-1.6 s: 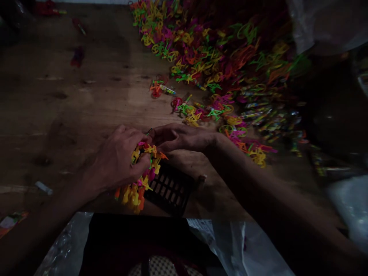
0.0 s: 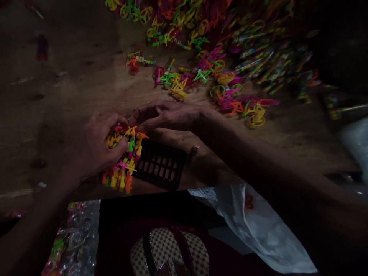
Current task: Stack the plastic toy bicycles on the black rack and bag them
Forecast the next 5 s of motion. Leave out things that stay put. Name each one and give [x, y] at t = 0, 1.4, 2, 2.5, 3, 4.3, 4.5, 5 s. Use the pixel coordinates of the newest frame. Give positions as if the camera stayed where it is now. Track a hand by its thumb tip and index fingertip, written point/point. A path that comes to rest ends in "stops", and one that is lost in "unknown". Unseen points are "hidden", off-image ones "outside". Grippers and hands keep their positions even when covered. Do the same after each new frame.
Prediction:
black plastic rack: [159, 165] [159, 165] [159, 165] [156, 167] [152, 174] [147, 179] [145, 178] [143, 176]
left hand: [123, 138]/[128, 130] [129, 136]/[134, 136] [132, 138]/[136, 135] [130, 138]/[131, 137] [129, 138]/[133, 137] [125, 137]/[134, 136] [124, 148]/[134, 136] [127, 152]/[133, 135]

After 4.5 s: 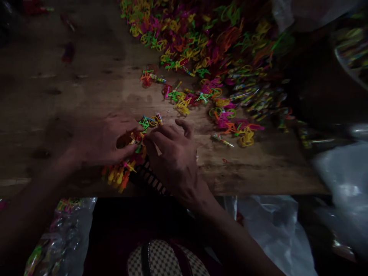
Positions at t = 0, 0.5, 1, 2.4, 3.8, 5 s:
black plastic rack: [151, 176] [150, 174] [149, 162] [163, 157] stops
orange and red toy bicycle: [147, 78] [147, 78] [147, 78] [147, 78] [180, 147] [136, 171]
left hand: [136, 145]/[146, 136] [140, 148]/[145, 135] [138, 149]/[155, 125] [142, 136]/[141, 127] [147, 138]/[146, 119] [144, 162]/[158, 156]
right hand: [147, 138]/[142, 146] [142, 136]/[137, 143] [158, 153]/[152, 155] [189, 132]/[184, 137] [178, 159]/[173, 155] [141, 169]/[133, 164]

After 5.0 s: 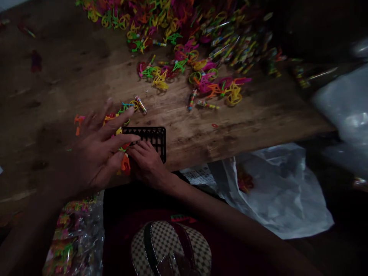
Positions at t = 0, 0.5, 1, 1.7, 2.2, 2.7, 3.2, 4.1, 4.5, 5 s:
green toy bicycle with blue handlebar: [128, 110] [128, 110] [128, 110] [128, 110] [128, 110] [128, 110] [122, 113] [154, 144] [149, 140] [159, 140]
small candy tube: [141, 105] [141, 105] [141, 105] [141, 105] [141, 105] [141, 105] [141, 105] [141, 105] [136, 101] [168, 138]
orange and red toy bicycle: [125, 161] [122, 159] [120, 159] [122, 150] [121, 155] [120, 161] [112, 155] stops
left hand: [119, 149]/[135, 141] [130, 162]/[131, 144] [127, 162]/[134, 140] [126, 141]/[115, 109] [123, 141]/[116, 106] [135, 153]/[116, 111] [121, 157]/[112, 118] [162, 145]/[155, 143] [154, 140]/[149, 141] [154, 139]/[158, 138]
right hand: [130, 158]/[123, 155] [129, 158]/[124, 156] [125, 158]/[124, 158] [127, 159]/[124, 158] [125, 160]/[123, 159] [130, 158]/[124, 155] [129, 107]/[126, 104] [162, 130]/[149, 122] [138, 102]/[140, 105] [171, 142]/[166, 140]

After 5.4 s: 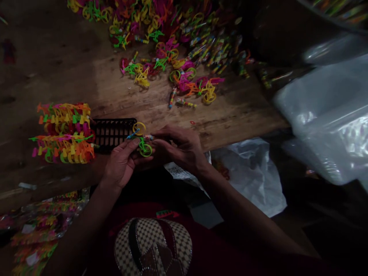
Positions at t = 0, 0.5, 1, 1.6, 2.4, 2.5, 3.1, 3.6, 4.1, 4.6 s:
green toy bicycle with blue handlebar: [143, 141] [149, 142] [152, 144] [152, 146] [150, 148] [150, 147] [104, 123] [95, 120] [93, 121] [90, 125]
small candy tube: [149, 137] [155, 140] [156, 141] [156, 144] [156, 146] [157, 146] hidden hidden hidden hidden
left hand: [141, 140]/[143, 139] [148, 140]/[147, 142] [152, 141]/[149, 145] [154, 143]/[152, 146] [157, 141]/[152, 145] [155, 140]/[152, 144] [67, 118]/[74, 98] [79, 119]/[88, 105] stops
right hand: [152, 142]/[148, 139] [157, 142]/[152, 144] [159, 145]/[151, 144] [161, 147]/[153, 145] [163, 149]/[153, 144] [159, 149]/[151, 141] [108, 128]/[104, 131] [104, 126]/[99, 126] [100, 125]/[98, 127] [99, 126]/[96, 127]

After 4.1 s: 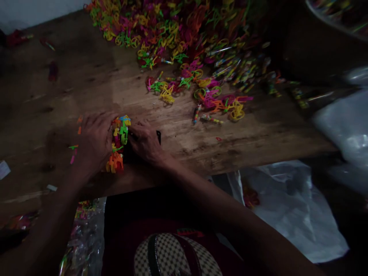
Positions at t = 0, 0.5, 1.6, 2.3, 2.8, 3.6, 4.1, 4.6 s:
green toy bicycle with pink handlebar: [156, 85] [156, 85] [153, 86] [157, 132] [135, 155] [128, 156] [125, 152] [121, 154]
yellow and pink toy bicycle: [167, 94] [167, 94] [167, 97] [176, 117] [173, 120] stops
left hand: [111, 127]/[118, 116] [113, 126]/[119, 115] [117, 126]/[126, 119] [124, 125]/[123, 108] [124, 135]/[123, 114] [139, 158]/[125, 114] [129, 146]/[123, 114] [137, 152]/[125, 112]
right hand: [126, 134]/[123, 135] [124, 135]/[121, 135] [157, 78]/[154, 83] [167, 138]/[158, 135] [132, 157]/[129, 156] [130, 162]/[124, 159] [128, 159]/[126, 159] [129, 144]/[124, 153]

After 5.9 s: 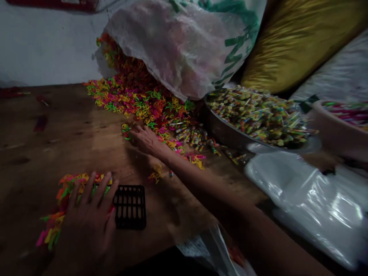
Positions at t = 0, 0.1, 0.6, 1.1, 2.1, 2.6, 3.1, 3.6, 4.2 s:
green toy bicycle with yellow handlebar: [128, 133] [131, 146] [134, 147] [150, 130] [144, 200] [123, 185] [113, 188] [116, 199] [116, 199]
left hand: [114, 211]/[119, 181] [115, 210]/[119, 182] [114, 208]/[115, 179] [109, 206]/[115, 177] [112, 193]/[111, 168] [111, 193]/[113, 172] [115, 191]/[114, 169] [117, 185]/[122, 178] [117, 184]/[121, 178]
right hand: [135, 142]/[129, 135] [142, 151]/[132, 144] [141, 142]/[139, 144] [161, 130]/[159, 131] [139, 204]/[136, 204] [122, 191]/[117, 193] [121, 193]/[113, 193] [135, 175]/[129, 174] [154, 145]/[156, 146]

